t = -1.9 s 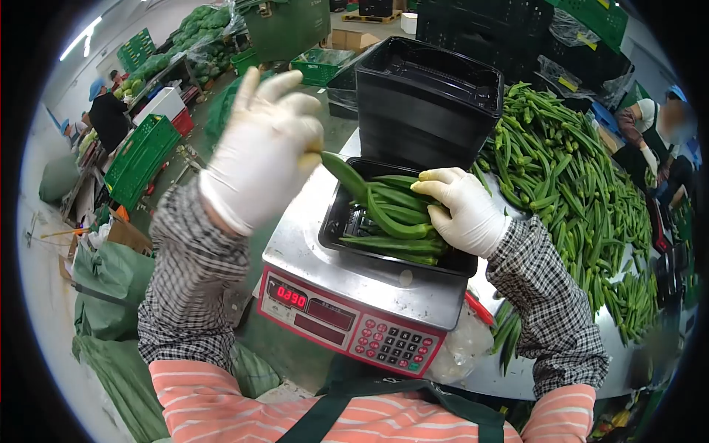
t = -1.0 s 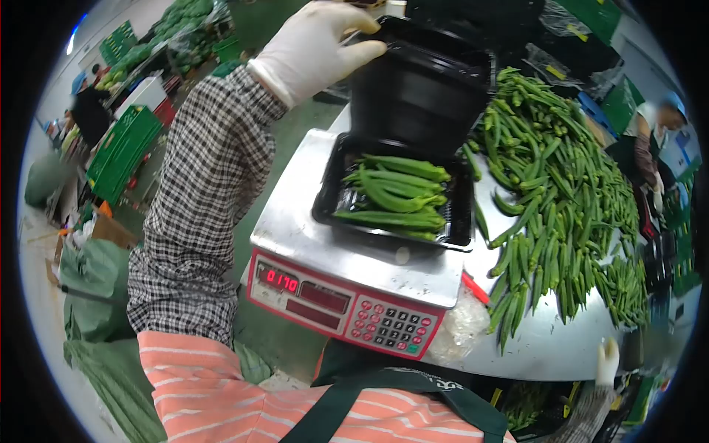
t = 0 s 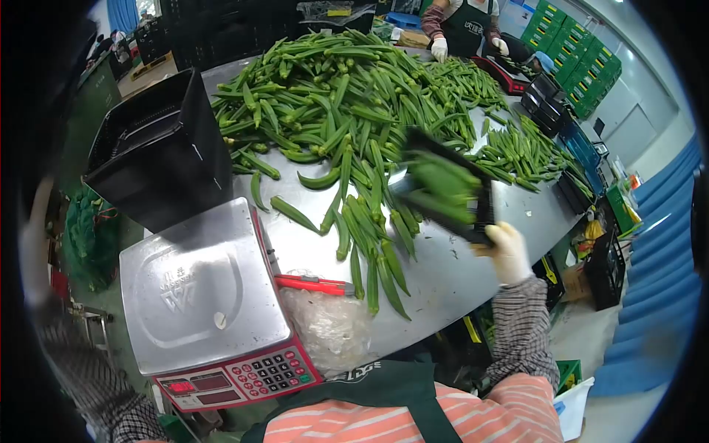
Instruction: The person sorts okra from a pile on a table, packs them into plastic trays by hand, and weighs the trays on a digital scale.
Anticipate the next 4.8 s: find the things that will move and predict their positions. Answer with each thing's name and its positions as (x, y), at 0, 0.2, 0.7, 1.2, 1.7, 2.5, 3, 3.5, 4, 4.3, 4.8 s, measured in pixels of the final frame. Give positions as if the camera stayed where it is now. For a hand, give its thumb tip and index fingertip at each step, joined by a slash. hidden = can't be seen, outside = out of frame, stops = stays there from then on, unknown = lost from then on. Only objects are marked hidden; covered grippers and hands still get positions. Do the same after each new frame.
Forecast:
black plastic tray: (445, 186) (534, 209) (544, 218) stops
black plastic tray: (123, 200) (125, 235) (187, 293) stops
left hand: (51, 186)/(41, 159) (125, 323)/(113, 298) (353, 368)/(357, 349) (381, 309)/(390, 301) (383, 313)/(394, 306) (382, 315)/(383, 304) (385, 311)/(379, 297) (375, 319)/(373, 296) (383, 315)/(381, 298) (386, 312)/(382, 295) (391, 321)/(385, 300)
right hand: (490, 227)/(480, 230) (549, 241)/(545, 244) (470, 240)/(472, 233) (408, 309)/(411, 299) (440, 279)/(439, 278) (407, 332)/(408, 326) (403, 291)/(402, 279) (407, 241)/(396, 236) (424, 268)/(415, 263) (431, 257)/(428, 249) (434, 249)/(429, 240)

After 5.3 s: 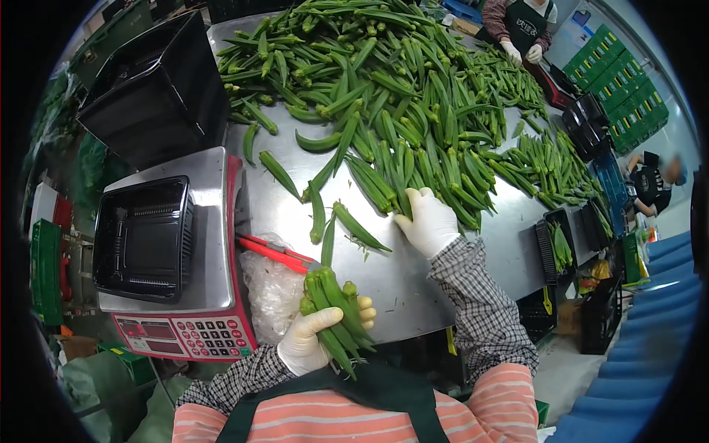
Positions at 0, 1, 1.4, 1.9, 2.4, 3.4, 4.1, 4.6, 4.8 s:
bunch of green okra: (335, 316) (344, 317) (342, 321) (349, 321) (85, 252) (145, 232) stops
bunch of green okra: hidden hidden hidden hidden hidden (280, 310) (303, 310) (293, 312) (308, 307)
green okra pod: hidden (381, 198) (383, 200) (520, 319) hidden hidden hidden hidden hidden
curved green okra pod: (317, 214) (317, 214) (317, 214) (317, 214) (317, 214) (318, 212) (496, 320) hidden hidden
green okra pod: (358, 227) (358, 227) (358, 227) (358, 227) (358, 227) (358, 227) (358, 227) (348, 236) (320, 308)
left hand: (339, 313)/(351, 288) (338, 316)/(360, 290) (336, 321)/(356, 293) (348, 324)/(365, 296) (112, 275)/(56, 217) (305, 322)/(309, 319) (320, 312)/(333, 309) (305, 306)/(323, 289) (311, 305)/(328, 287)
right hand: (403, 214)/(412, 199) (378, 214)/(391, 191) (379, 215)/(393, 199) (545, 308)/(550, 298) (374, 218)/(383, 197) (316, 205)/(319, 199) (528, 299)/(526, 288) (375, 269)/(377, 258) (362, 282)/(355, 271)

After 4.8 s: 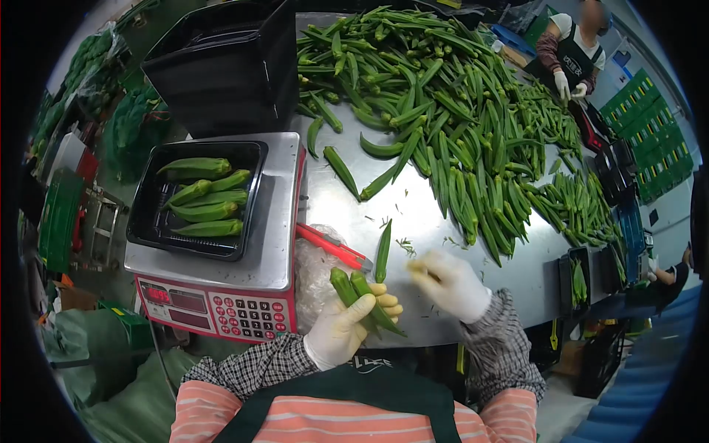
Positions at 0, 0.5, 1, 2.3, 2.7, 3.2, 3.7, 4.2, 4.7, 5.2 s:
bunch of green okra: (361, 300) (362, 302) (357, 304) (363, 310) (367, 303) (300, 303) (171, 200) (156, 212) (168, 205) (182, 204)
slender green okra pod: (383, 251) (425, 227) (363, 297) (371, 309) hidden hidden hidden hidden hidden hidden
left hand: (367, 298)/(381, 285) (374, 303)/(384, 284) (368, 306)/(377, 284) (365, 296)/(386, 289) (378, 308)/(390, 288) (317, 337)/(331, 284) (168, 224)/(166, 137) (113, 221)/(110, 155) (188, 238)/(196, 176) (150, 68)/(157, 38)
right hand: (415, 284)/(410, 273) (426, 242)/(424, 232) (391, 193)/(376, 177) (407, 240)/(397, 219) (426, 298)/(423, 272) (331, 414)/(346, 308) (393, 286)/(397, 245) (370, 243)/(365, 217) (307, 239)/(305, 213) (258, 215)/(275, 221)

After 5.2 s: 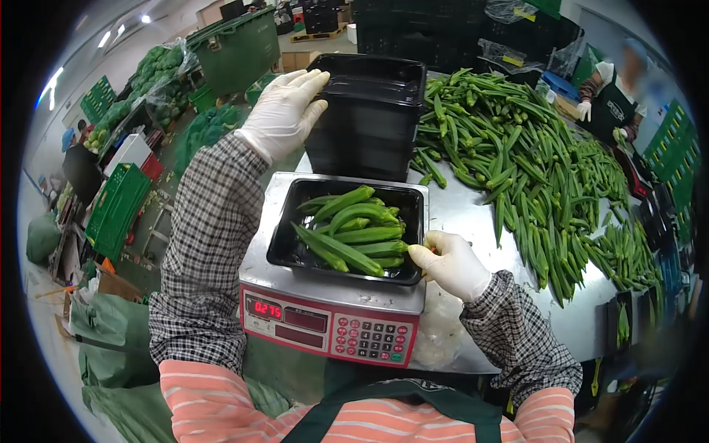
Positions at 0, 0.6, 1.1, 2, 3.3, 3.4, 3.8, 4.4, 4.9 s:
black plastic tray: (347, 230) (555, 280) (629, 319) stops
black plastic tray: (368, 80) (324, 38) (342, 208) (335, 221) stops
bunch of green okra: (368, 235) (569, 293) (633, 322) hidden hidden hidden hidden hidden hidden
bunch of green okra: (346, 230) (548, 275) (630, 320) stops
left hand: (317, 99)/(325, 73) (270, 81)/(274, 68) (293, 246)/(303, 236) (520, 368)/(526, 355) (526, 330)/(528, 329) (525, 328)/(529, 326) (526, 329)/(526, 322) (516, 330)/(520, 324) (517, 329)/(525, 328)
right hand: (411, 250)/(415, 256) (577, 318)/(571, 323) (631, 347)/(627, 351) (551, 284)/(555, 273) (559, 325)/(564, 317) (541, 343)/(546, 331) (558, 306)/(563, 297) (585, 260)/(583, 255) (577, 297)/(578, 282)

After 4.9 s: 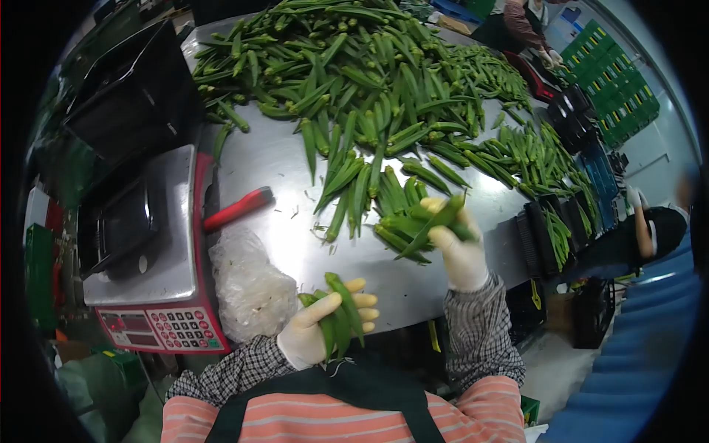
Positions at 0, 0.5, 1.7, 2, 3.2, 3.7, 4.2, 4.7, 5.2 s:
bunch of green okra: (336, 315) (332, 303) (336, 308) (328, 298) (296, 310) (323, 303) (327, 292) (330, 296) (299, 312)
left hand: (333, 294)/(361, 285) (339, 296)/(350, 279) (330, 296)/(354, 278) (326, 292)/(344, 267) (326, 324)/(321, 294) (330, 301)/(342, 278) (326, 287)/(347, 266) (308, 296)/(345, 258) (275, 311)/(317, 286)
right hand: (431, 232)/(431, 208) (375, 314)/(379, 277) (379, 349)/(360, 270) (359, 323)/(360, 301) (385, 272)/(378, 261) (427, 210)/(437, 196) (369, 302)/(360, 258) (424, 199)/(419, 185) (314, 330)/(304, 306)

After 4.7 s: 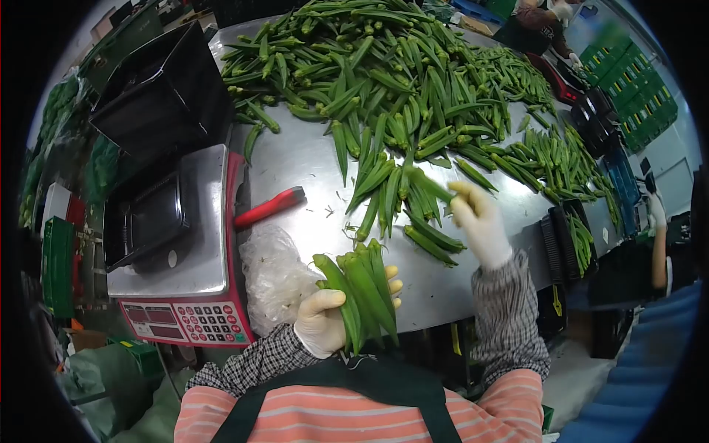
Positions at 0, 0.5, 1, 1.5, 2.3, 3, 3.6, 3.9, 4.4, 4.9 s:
bunch of green okra: (360, 295) (330, 309) (132, 191) (147, 210) stops
bunch of green okra: hidden hidden hidden hidden (400, 232) (346, 301) (352, 286) (342, 301) (362, 319) (379, 312)
left hand: (341, 293)/(376, 258) (309, 307)/(351, 283) (135, 226)/(124, 166) (249, 353)/(246, 313) (373, 299)/(384, 285) (340, 279)/(367, 283) (356, 291)/(362, 269) (346, 295)/(354, 276) (362, 311)/(385, 299) (379, 309)/(390, 291)
right hand: (454, 202)/(448, 188) (345, 326)/(338, 302) (399, 229)/(404, 212) (384, 226)/(379, 201) (410, 255)/(417, 239) (431, 262)/(422, 250) (374, 302)/(369, 275) (409, 249)/(407, 233) (396, 260)/(393, 243) (420, 322)/(399, 310)

